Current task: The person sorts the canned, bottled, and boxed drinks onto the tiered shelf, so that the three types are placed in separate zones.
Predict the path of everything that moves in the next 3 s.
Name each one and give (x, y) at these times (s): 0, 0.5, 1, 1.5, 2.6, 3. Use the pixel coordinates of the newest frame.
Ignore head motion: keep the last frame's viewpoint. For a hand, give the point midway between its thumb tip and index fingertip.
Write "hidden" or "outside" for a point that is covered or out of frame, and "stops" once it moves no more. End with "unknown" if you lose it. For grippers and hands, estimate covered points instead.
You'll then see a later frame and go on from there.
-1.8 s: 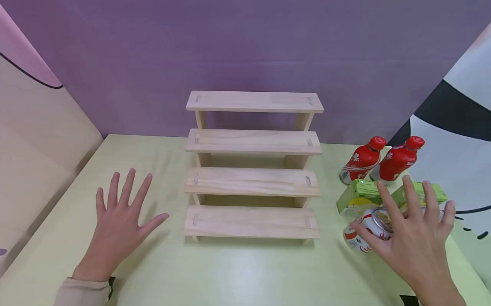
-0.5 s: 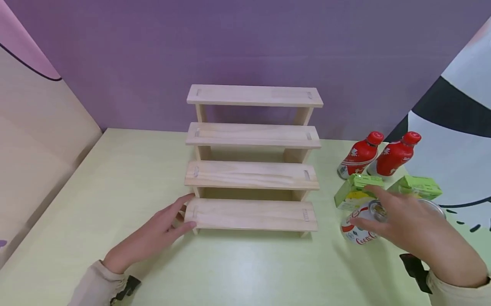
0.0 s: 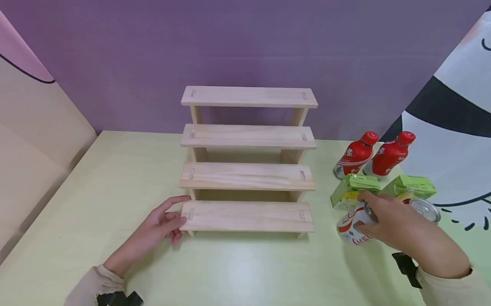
white Coca-Cola can: (358, 224) (358, 224) (353, 225) (348, 217) (329, 176) (317, 161)
right hand: (361, 212) (361, 214) (356, 217) (350, 212) (334, 173) (322, 153)

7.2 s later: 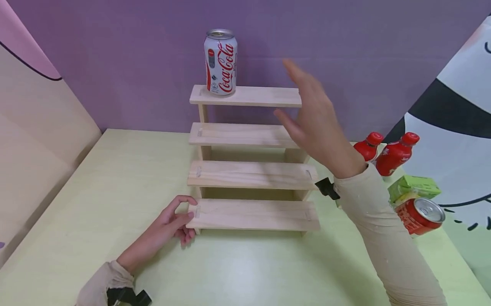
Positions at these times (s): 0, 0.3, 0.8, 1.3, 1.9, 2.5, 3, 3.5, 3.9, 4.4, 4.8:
right hand: (288, 90) (302, 107) (316, 135) (312, 159) (315, 184) (373, 168) (382, 156) (406, 175) (417, 201) (410, 202) (409, 204)

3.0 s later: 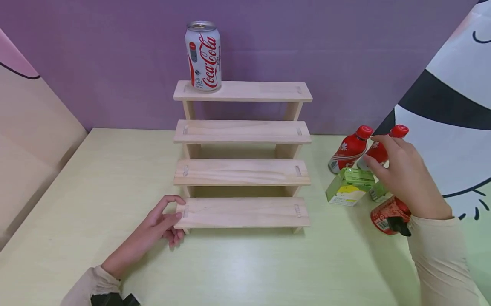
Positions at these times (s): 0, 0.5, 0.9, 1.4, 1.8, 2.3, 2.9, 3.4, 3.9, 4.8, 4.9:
red soda can: (396, 212) (396, 212) (398, 212) (401, 214) (402, 219) (404, 219) (402, 220) (401, 218) (412, 219) (405, 212) (403, 210)
right hand: (371, 151) (396, 168) (407, 194) (400, 196) (398, 198) (397, 195) (396, 199) (393, 200) (405, 203) (393, 199) (391, 198)

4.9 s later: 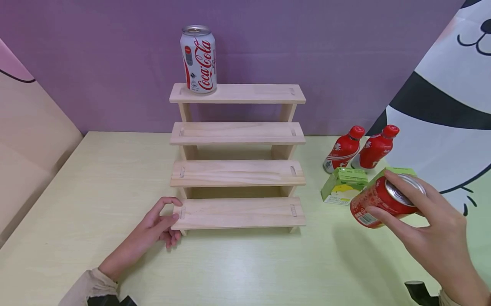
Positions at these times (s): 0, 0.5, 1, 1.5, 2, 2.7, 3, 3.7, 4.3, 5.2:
red soda can: (387, 201) (379, 189) (371, 170) (357, 147) (339, 127) (307, 95) (293, 79) (274, 66) stops
right hand: (383, 195) (372, 187) (365, 169) (348, 142) (335, 123) (305, 84) (289, 66) (273, 49) (276, 53) (297, 62)

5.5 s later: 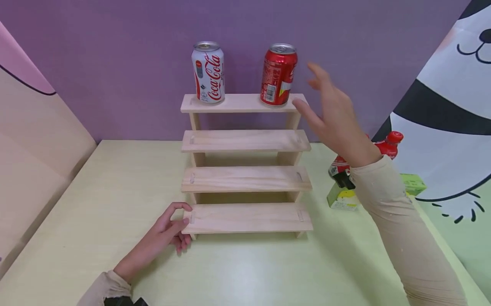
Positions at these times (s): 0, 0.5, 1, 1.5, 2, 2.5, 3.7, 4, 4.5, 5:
green and yellow drink carton: (346, 195) (346, 195) (346, 195) (346, 195) (346, 195) (344, 189) (344, 193) (338, 192) (343, 186) (341, 182)
right hand: (308, 89) (322, 117) (335, 137) (348, 154) (348, 166) (348, 181) (349, 188) (345, 188) (352, 182) (350, 183)

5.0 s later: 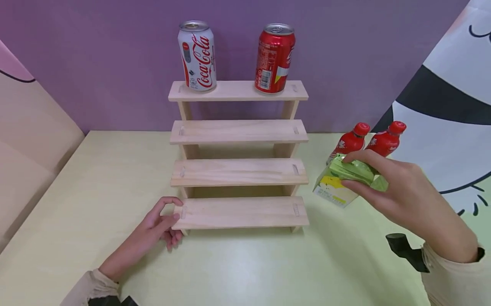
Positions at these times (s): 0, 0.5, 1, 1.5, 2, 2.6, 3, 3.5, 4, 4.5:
green and yellow drink carton: (345, 181) (336, 173) (320, 159) (301, 138) (255, 124) (212, 116) (206, 107) stops
right hand: (350, 177) (342, 169) (331, 153) (314, 133) (265, 117) (219, 106) (211, 97) (211, 100) (219, 105) (235, 110)

